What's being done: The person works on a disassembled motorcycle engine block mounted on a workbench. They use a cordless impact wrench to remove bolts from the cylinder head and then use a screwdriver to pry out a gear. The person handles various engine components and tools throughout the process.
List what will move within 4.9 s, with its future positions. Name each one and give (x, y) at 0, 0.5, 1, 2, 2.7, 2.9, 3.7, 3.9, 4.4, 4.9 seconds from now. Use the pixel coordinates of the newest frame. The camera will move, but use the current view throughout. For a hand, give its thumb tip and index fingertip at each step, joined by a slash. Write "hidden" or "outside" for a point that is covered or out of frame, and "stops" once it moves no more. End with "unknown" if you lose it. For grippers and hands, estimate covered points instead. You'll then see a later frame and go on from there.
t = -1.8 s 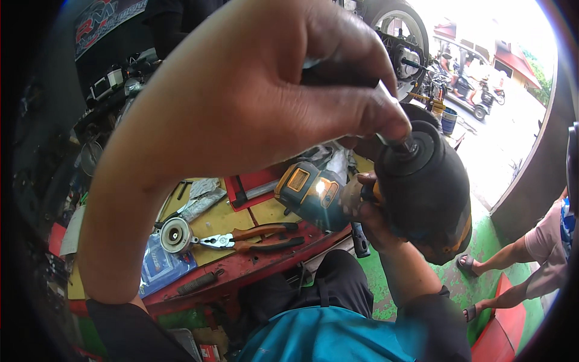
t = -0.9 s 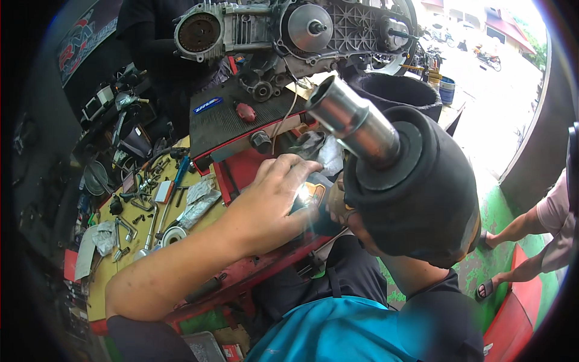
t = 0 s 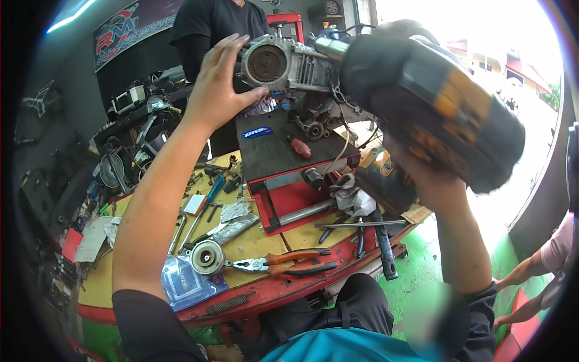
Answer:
black and orange cordless impact wrench: (425, 113) (334, 73) (335, 71) (341, 69) (331, 71) (330, 71) (325, 73) (323, 73) (321, 77) (321, 81)
left hand: (261, 88)/(249, 39) (277, 87)/(266, 38) (284, 81)/(267, 38) (273, 70)/(272, 36) (270, 71)/(270, 37) (269, 73)/(269, 37) stops
right hand: (384, 151)/(389, 124) (335, 95)/(331, 68) (335, 93)/(321, 72) (339, 99)/(319, 82) (326, 97)/(308, 79) (325, 100)/(309, 81) (319, 98)/(307, 81) (321, 96)/(312, 79) (322, 95)/(312, 79) (321, 102)/(313, 82)

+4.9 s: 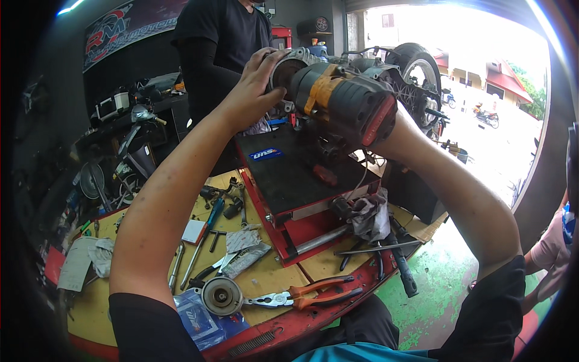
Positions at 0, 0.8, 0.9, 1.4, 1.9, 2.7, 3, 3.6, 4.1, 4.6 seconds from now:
black and orange cordless impact wrench: (344, 104) (460, 180) (470, 196) (464, 200) (464, 195) stops
right hand: (342, 127)/(336, 105) (462, 201)/(446, 166) (441, 220)/(444, 193) (437, 206)/(445, 193) (439, 203)/(446, 183) (443, 201)/(447, 181) (443, 200)/(447, 180) (444, 198)/(447, 179) (443, 199)/(448, 179) (439, 204)/(442, 183)

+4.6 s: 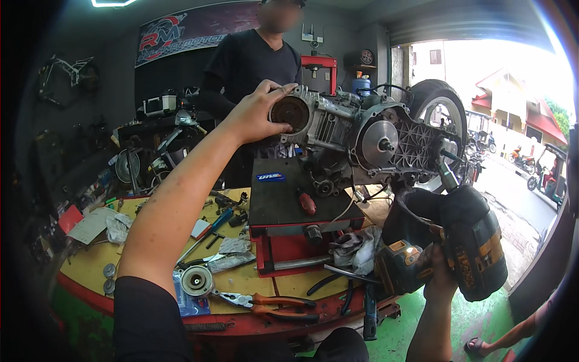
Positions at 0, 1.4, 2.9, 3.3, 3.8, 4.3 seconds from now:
black and orange cordless impact wrench: (461, 246) (467, 246) (467, 245) (465, 246) (462, 204) (375, 148)
left hand: (285, 129)/(296, 84) (291, 126)/(288, 88) (291, 126)/(287, 88) (292, 129)/(287, 94) (295, 127)/(297, 101) (296, 125)/(292, 92)
right hand: (429, 252)/(439, 231) (444, 245)/(441, 229) (446, 246)/(443, 228) (444, 245)/(441, 228) (425, 233)/(428, 211) (362, 168)/(351, 153)

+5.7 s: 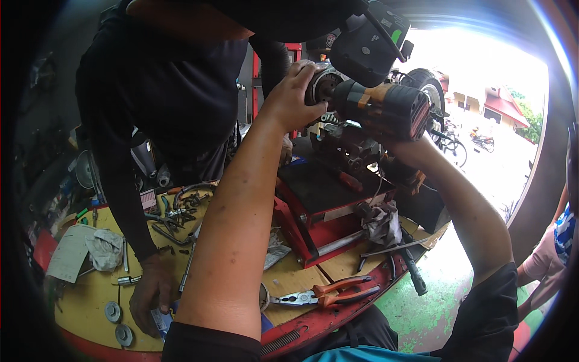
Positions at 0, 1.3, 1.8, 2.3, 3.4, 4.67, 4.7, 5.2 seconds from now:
black and orange cordless impact wrench: (382, 113) (374, 115) (372, 116) (388, 144) (357, 265) (353, 261) stops
dark round metal plate: (326, 89) (326, 89) (327, 90) (328, 91) (329, 93) (270, 266) (270, 269) (278, 270)
left hand: (323, 105)/(318, 66) (319, 108)/(319, 72) (318, 102)/(327, 78) (322, 94)/(320, 79) (317, 99)/(326, 87) (262, 276)/(271, 263) (262, 277)/(271, 264) (266, 276)/(275, 269)
right hand: (371, 132)/(360, 118) (368, 137)/(367, 115) (366, 136)/(365, 121) (385, 167)/(385, 145) (366, 257)/(358, 243) (370, 262)/(351, 239) (370, 262)/(351, 239) (370, 255)/(354, 239)

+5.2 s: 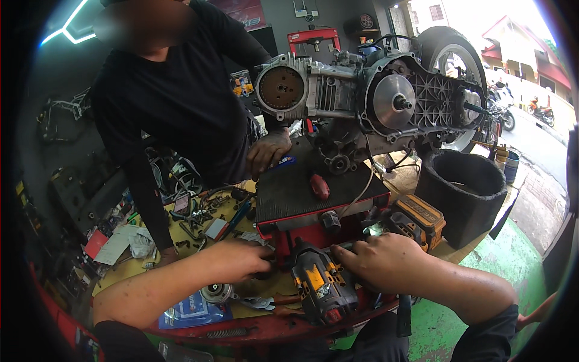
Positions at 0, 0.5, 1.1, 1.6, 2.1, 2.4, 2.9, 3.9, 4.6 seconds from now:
black and orange cordless impact wrench: (337, 273) (338, 273) (339, 272) (337, 272) (338, 270) (339, 273) (336, 275) (333, 280) (277, 283)
left hand: (252, 274)/(263, 268) (242, 165)/(244, 150) (276, 101)/(279, 71) (282, 98)/(281, 69) (290, 90)/(269, 56) (294, 88)/(275, 62) (295, 84)/(272, 56) (283, 88)/(277, 61) (286, 87)/(288, 65)
right hand: (358, 270)/(341, 249) (358, 267)/(338, 247) (360, 272)/(338, 247) (360, 272)/(339, 248) (361, 276)/(341, 250) (361, 271)/(342, 248) (365, 276)/(342, 245) (369, 268)/(345, 242) (354, 284)/(324, 258)

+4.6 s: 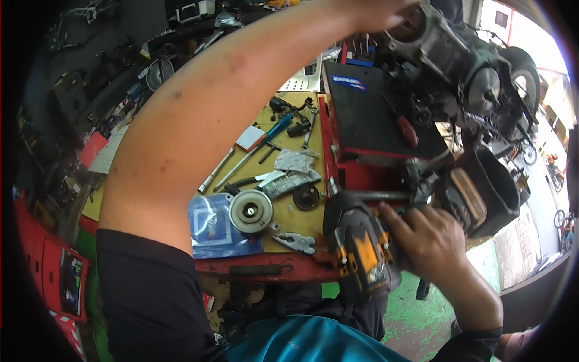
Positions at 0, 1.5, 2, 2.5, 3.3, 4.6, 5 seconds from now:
black and orange cordless impact wrench: (373, 237) (209, 158) (257, 102) outside outside outside hidden
red-handled screwdriver: (404, 128) (404, 128) (404, 128) (409, 119) (408, 133) (408, 103) (405, 98)
left hand: (401, 18)/outside (412, 37)/(421, 23) (387, 38)/(395, 13) (384, 55)/(376, 4) (384, 55)/(379, 11) (376, 68)/(347, 28) (395, 46)/(358, 9)
right hand: (400, 241)/(385, 207) (226, 193)/(211, 179) (227, 188)/(227, 168) (408, 99)/(407, 93) (437, 141)/(428, 156) (413, 90)/(399, 104) (408, 86)/(397, 96)

